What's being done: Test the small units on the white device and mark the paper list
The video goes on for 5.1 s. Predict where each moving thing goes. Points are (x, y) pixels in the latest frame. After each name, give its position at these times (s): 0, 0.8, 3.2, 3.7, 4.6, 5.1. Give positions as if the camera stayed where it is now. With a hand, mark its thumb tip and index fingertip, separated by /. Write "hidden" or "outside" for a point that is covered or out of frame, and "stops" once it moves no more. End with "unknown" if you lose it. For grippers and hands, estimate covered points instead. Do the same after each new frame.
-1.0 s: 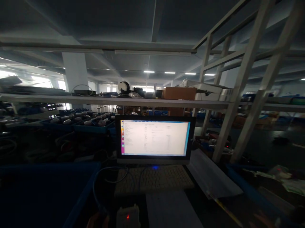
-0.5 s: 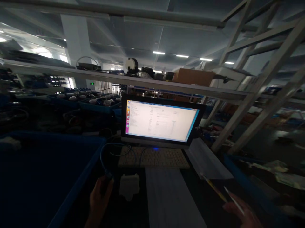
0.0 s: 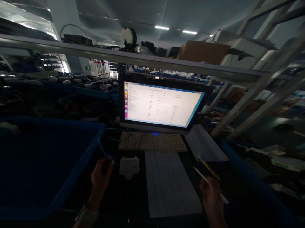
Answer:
white pen: (211, 185) (210, 174) (183, 207) (187, 200) (211, 187) (201, 174)
printed paper list: (171, 184) (171, 184) (171, 184) (166, 184) (171, 194) (171, 194)
right hand: (208, 178)/(205, 180) (228, 184)/(210, 171) (181, 218)/(168, 191) (172, 194)/(167, 178) (221, 176)/(206, 170) (209, 176)/(206, 178)

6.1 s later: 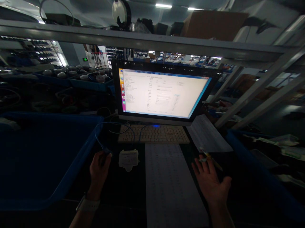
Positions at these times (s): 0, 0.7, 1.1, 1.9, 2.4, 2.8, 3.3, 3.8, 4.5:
white pen: (203, 160) (206, 163) (206, 159) (189, 170) (184, 175) (200, 160) (211, 163) (215, 163) (211, 159)
right hand: (231, 175)/(208, 158) (228, 174)/(207, 157) (227, 173)/(207, 157) (184, 172)/(182, 163) (176, 181)/(176, 167) (201, 171)/(196, 162) (210, 170)/(208, 163) (207, 170)/(214, 160) (204, 170)/(216, 160)

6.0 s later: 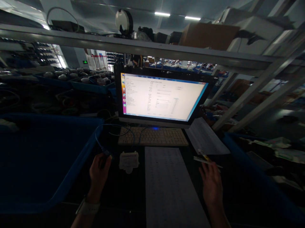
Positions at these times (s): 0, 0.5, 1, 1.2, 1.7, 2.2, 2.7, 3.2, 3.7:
white pen: (207, 162) (202, 167) (208, 166) (210, 164) (187, 161) (187, 161) (187, 158) (169, 171) (168, 173)
right hand: (210, 172)/(212, 162) (209, 172)/(208, 169) (213, 172)/(208, 162) (211, 172)/(209, 161) (203, 170)/(204, 166) (185, 165)/(191, 169) (186, 160)/(188, 166) (153, 166)/(157, 171) (153, 166)/(158, 173)

